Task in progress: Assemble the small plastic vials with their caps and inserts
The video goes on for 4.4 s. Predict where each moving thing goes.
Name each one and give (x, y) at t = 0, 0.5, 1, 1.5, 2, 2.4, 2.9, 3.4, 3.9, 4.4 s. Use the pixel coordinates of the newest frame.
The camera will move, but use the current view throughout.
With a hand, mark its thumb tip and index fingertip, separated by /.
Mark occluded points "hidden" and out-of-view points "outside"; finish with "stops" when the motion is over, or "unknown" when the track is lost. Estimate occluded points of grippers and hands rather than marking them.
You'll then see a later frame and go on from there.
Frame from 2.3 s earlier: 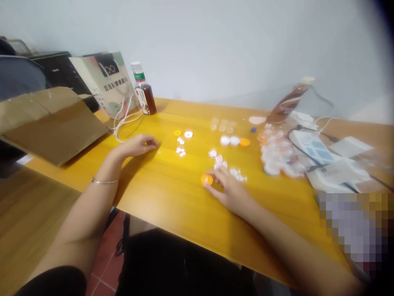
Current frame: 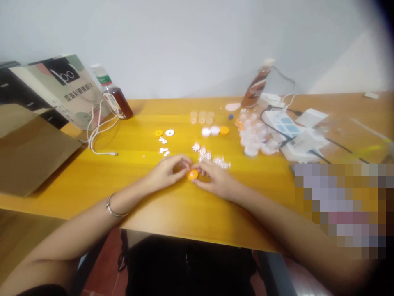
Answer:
left hand: (188, 170)/(191, 166) (189, 175)/(197, 172) (187, 176)/(195, 175) (187, 173)/(190, 169) (184, 178)/(192, 174) (187, 175)/(193, 172) (194, 173)/(193, 174) stops

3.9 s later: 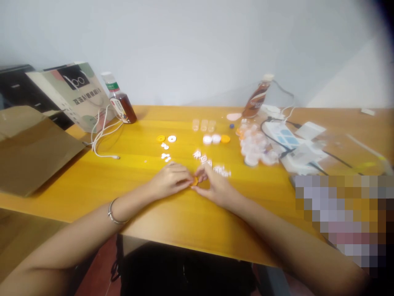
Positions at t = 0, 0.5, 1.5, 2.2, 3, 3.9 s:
left hand: (193, 183)/(193, 183) (192, 182)/(193, 183) (183, 185)/(192, 183) (182, 188)/(191, 186) (186, 190)/(189, 188) (191, 183)/(191, 183)
right hand: (195, 187)/(196, 177) (195, 187)/(196, 177) (195, 186)/(192, 181) (195, 186)/(192, 184) (193, 187)/(192, 188) (193, 188)/(192, 183)

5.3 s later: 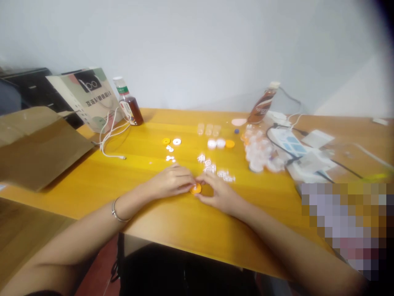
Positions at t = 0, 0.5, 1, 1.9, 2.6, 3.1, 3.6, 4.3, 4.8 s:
orange plastic cap: (196, 188) (197, 189) (199, 188) (197, 183) (197, 182) (199, 182) (199, 181) stops
small white plastic insert: hidden hidden (172, 158) (172, 158) (182, 170) hidden hidden (197, 183) (199, 176)
left hand: (193, 187)/(195, 185) (192, 190)/(193, 190) (198, 189)/(194, 189) (169, 159)/(171, 157) (179, 168)/(178, 167) (191, 188)/(196, 187) (189, 188)/(195, 190) (188, 180)/(192, 177) (197, 182)/(195, 179)
right hand: (199, 193)/(196, 185) (197, 193)/(196, 186) (198, 194)/(196, 187) (196, 188)/(199, 178) (197, 189)/(199, 178) (198, 191)/(199, 178) (198, 189)/(199, 177) (198, 186)/(200, 176) (197, 185)/(204, 178)

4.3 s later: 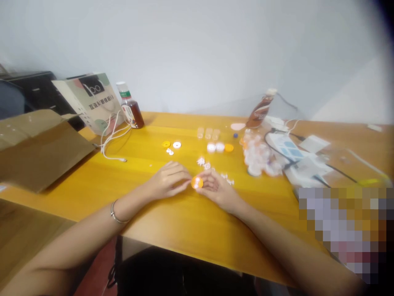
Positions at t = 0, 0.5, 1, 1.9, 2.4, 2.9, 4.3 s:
white plastic cap: (211, 148) (211, 148) (211, 148) (211, 148) (211, 148) (208, 146) (195, 174)
left hand: (187, 183)/(192, 180) (196, 185)/(194, 182) (196, 184)/(193, 185) (195, 181)/(192, 183) (202, 154)/(205, 152) (207, 145)/(206, 145) (193, 180)/(200, 170)

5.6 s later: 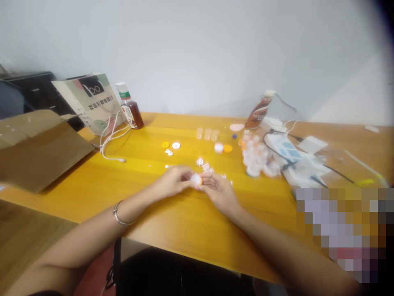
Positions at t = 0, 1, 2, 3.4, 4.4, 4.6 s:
white plastic cap: (195, 180) (194, 180) (193, 175) (186, 191) (192, 176) (194, 178)
left hand: (198, 185)/(197, 181) (196, 183)/(197, 181) (195, 178)/(192, 177) (196, 178)/(196, 179) (190, 182)/(195, 172) (193, 184)/(198, 175)

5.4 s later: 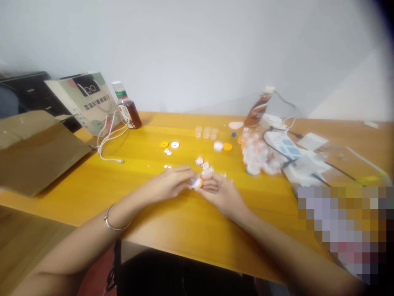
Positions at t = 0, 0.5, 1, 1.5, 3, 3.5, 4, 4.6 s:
orange plastic cap: (200, 183) (199, 185) (200, 184) (197, 182) (203, 177) (204, 176) (203, 177) (202, 173)
white plastic cap: (195, 183) (195, 185) (195, 183) (188, 176) hidden hidden (182, 185) (182, 185)
left hand: (189, 184)/(198, 184) (190, 186)/(196, 187) (189, 184)/(199, 181) (187, 183)/(192, 176) (200, 182)/(201, 180) (199, 185)/(203, 183) (202, 188)/(206, 171) (188, 190)/(193, 174)
right hand: (196, 190)/(200, 183) (194, 192)/(197, 185) (195, 190)/(199, 179) (196, 189)/(198, 178) (204, 175)/(208, 177) (207, 175)/(210, 176) (206, 174)/(208, 175) (202, 179)/(201, 168)

